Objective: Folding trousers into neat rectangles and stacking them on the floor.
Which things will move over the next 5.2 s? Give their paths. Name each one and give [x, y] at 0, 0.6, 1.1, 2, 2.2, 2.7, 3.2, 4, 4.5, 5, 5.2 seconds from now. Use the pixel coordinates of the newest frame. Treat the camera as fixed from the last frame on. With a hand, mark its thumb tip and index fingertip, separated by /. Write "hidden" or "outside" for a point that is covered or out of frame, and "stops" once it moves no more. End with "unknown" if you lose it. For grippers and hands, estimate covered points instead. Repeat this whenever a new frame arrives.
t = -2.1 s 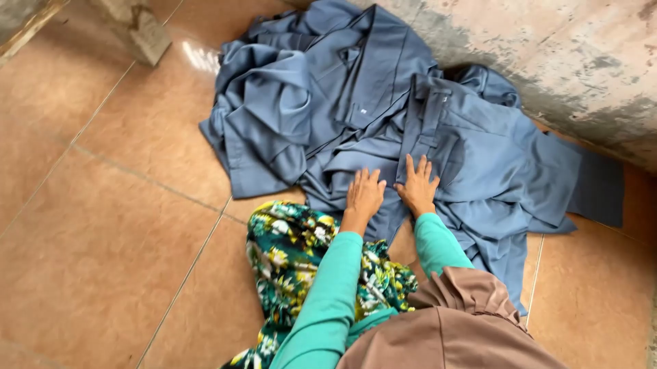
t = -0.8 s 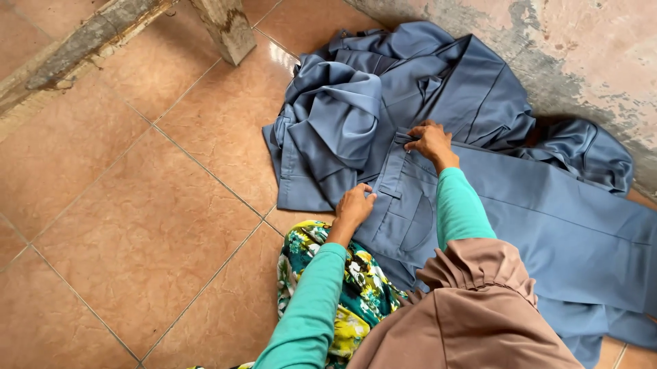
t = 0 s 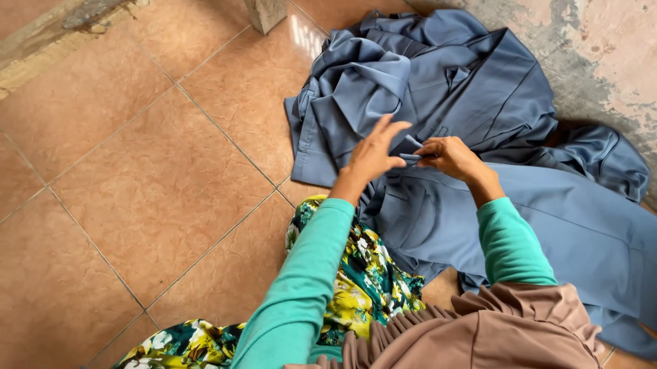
blue-gray trousers: [534, 215] [465, 197] [343, 146] [200, 226] [200, 231] [104, 279] [85, 307] [64, 313] outside [69, 294] [61, 298]
left hand: [403, 165]/[407, 126] [342, 140]/[351, 142] [179, 159]/[176, 142] [160, 280]/[206, 283] [184, 253]/[203, 255] [98, 305]/[101, 311] [170, 295]/[182, 299] [134, 287]/[154, 288] [2, 294]/[29, 289] [97, 320]/[125, 325] [102, 333]/[102, 350]
right hand: [417, 166]/[416, 155] [455, 174]/[465, 170] [358, 95]/[353, 89] [235, 243]/[224, 241] [239, 249]/[232, 247] [229, 251]/[231, 242] [206, 276]/[204, 263] [219, 283]/[206, 280] [199, 216]/[186, 217] [259, 239]/[237, 237] [255, 197]/[249, 200]

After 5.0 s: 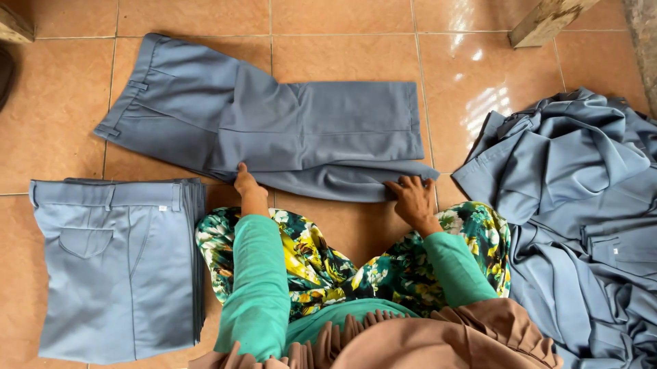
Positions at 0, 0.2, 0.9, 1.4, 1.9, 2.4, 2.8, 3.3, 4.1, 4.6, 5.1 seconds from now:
blue-gray trousers: [272, 128] [271, 128] [272, 130] [279, 123] [282, 117] [281, 130] [277, 133] [282, 135] [321, 143] [300, 143] [299, 143]
left hand: [237, 160]/[240, 178] [234, 171]/[222, 183] [291, 162]/[287, 167] [282, 142]/[282, 148] [259, 132]/[255, 135] [274, 154]/[265, 166] [279, 174]/[274, 185] [316, 163]/[316, 154] [406, 169]/[405, 166] [309, 163]/[300, 158] [298, 178]/[298, 163]
right hand: [403, 198]/[388, 184] [429, 165]/[418, 164] [418, 141]/[431, 130] [405, 107]/[427, 95] [432, 111]/[444, 94] [431, 161]/[438, 161] [431, 175]/[440, 177] [425, 174]/[435, 172] [446, 135]/[457, 110] [369, 161]/[374, 148] [403, 188]/[415, 186]

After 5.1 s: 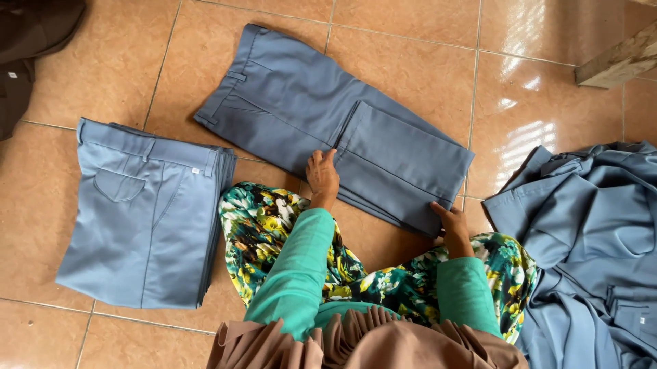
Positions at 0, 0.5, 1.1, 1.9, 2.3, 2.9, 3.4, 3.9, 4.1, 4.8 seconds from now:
blue-gray trousers: [339, 133] [403, 155] [377, 153] [378, 152] [356, 161] [395, 136] [396, 141] [392, 148] stops
left hand: [330, 167]/[334, 153] [399, 204]/[402, 186] [319, 145]/[316, 152] [330, 177]/[308, 166] [329, 178]/[328, 169] [409, 186]/[406, 210] [349, 163]/[329, 159] [315, 168]/[319, 162] [320, 171]/[321, 166] [331, 159]/[322, 161]
right hand: [433, 201]/[445, 201] [509, 168]/[515, 173] [382, 170]/[386, 159] [390, 212]/[414, 182] [400, 224]/[392, 190] [416, 189]/[404, 192] [427, 199]/[432, 192] [429, 213]/[436, 208] [432, 213]/[438, 213] [435, 198]/[441, 201]

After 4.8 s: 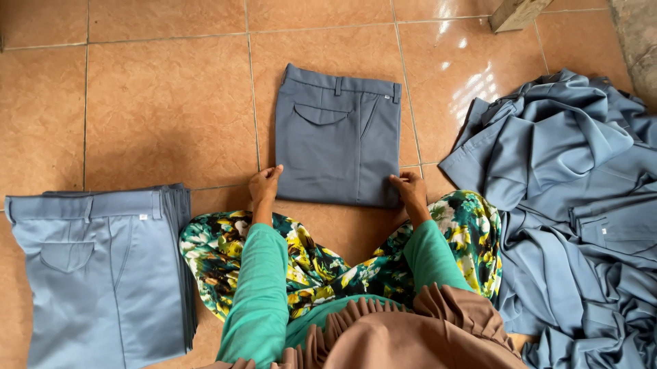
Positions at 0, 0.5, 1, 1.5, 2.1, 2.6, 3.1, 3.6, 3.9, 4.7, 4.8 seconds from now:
blue-gray trousers: [338, 138] [339, 138] [342, 137] [342, 135] [342, 135] [337, 140] [322, 174] [314, 169] [221, 165] [104, 273] [99, 275]
left hand: [280, 166]/[274, 169] [283, 143]/[275, 148] [288, 129]/[277, 121] [337, 145]/[333, 126] [359, 201]/[358, 209] [354, 178]/[342, 189] [330, 220]/[315, 220] [290, 193]/[283, 183] [166, 221]/[163, 205] [112, 346]/[101, 352] [110, 349]/[97, 355]
right hand: [390, 175]/[397, 176] [392, 142]/[396, 146] [396, 133]/[404, 132] [362, 140]/[377, 122] [363, 137]/[377, 122] [368, 138]/[376, 129] [373, 154]/[387, 130] [359, 183]/[368, 172] [291, 149]/[291, 135] [147, 188]/[139, 177] [145, 191]/[135, 179]

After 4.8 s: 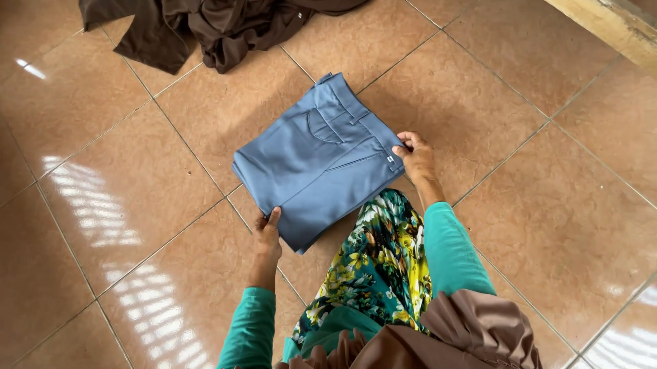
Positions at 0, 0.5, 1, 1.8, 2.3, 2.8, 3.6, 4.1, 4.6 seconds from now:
blue-gray trousers: [318, 162] [316, 163] [457, 212] stops
left hand: [278, 205]/[266, 198] [276, 211]/[262, 204] [363, 172]/[358, 153] [441, 189]/[435, 165] [517, 270]/[513, 248] outside outside outside outside
right hand: [394, 148]/[398, 137] [387, 145]/[390, 134] [384, 157]/[391, 137] [443, 189]/[461, 172] [535, 287]/[555, 284] outside outside outside outside

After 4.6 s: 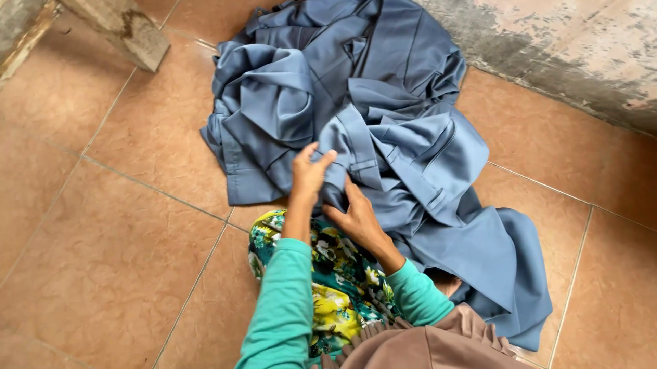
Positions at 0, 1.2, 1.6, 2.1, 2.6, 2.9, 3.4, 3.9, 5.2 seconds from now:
blue-gray trousers: [411, 179] [323, 158] [319, 159] [256, 210] [243, 239] [268, 242] [250, 265] [218, 262] [184, 308]
left hand: [333, 149]/[319, 141] [294, 156]/[282, 135] [295, 160]/[297, 148] [194, 227]/[198, 211] [153, 264]/[164, 251] [194, 268]/[214, 252] [166, 272]/[189, 260] [100, 328]/[127, 319] [175, 331]/[200, 329]
right hand: [325, 207]/[338, 172] [314, 99]/[319, 88] [296, 94]/[302, 87] [236, 120]/[240, 103] [198, 230]/[201, 213] [197, 258]/[199, 245] [210, 291]/[182, 280] [227, 285]/[219, 286] [212, 326]/[217, 324]

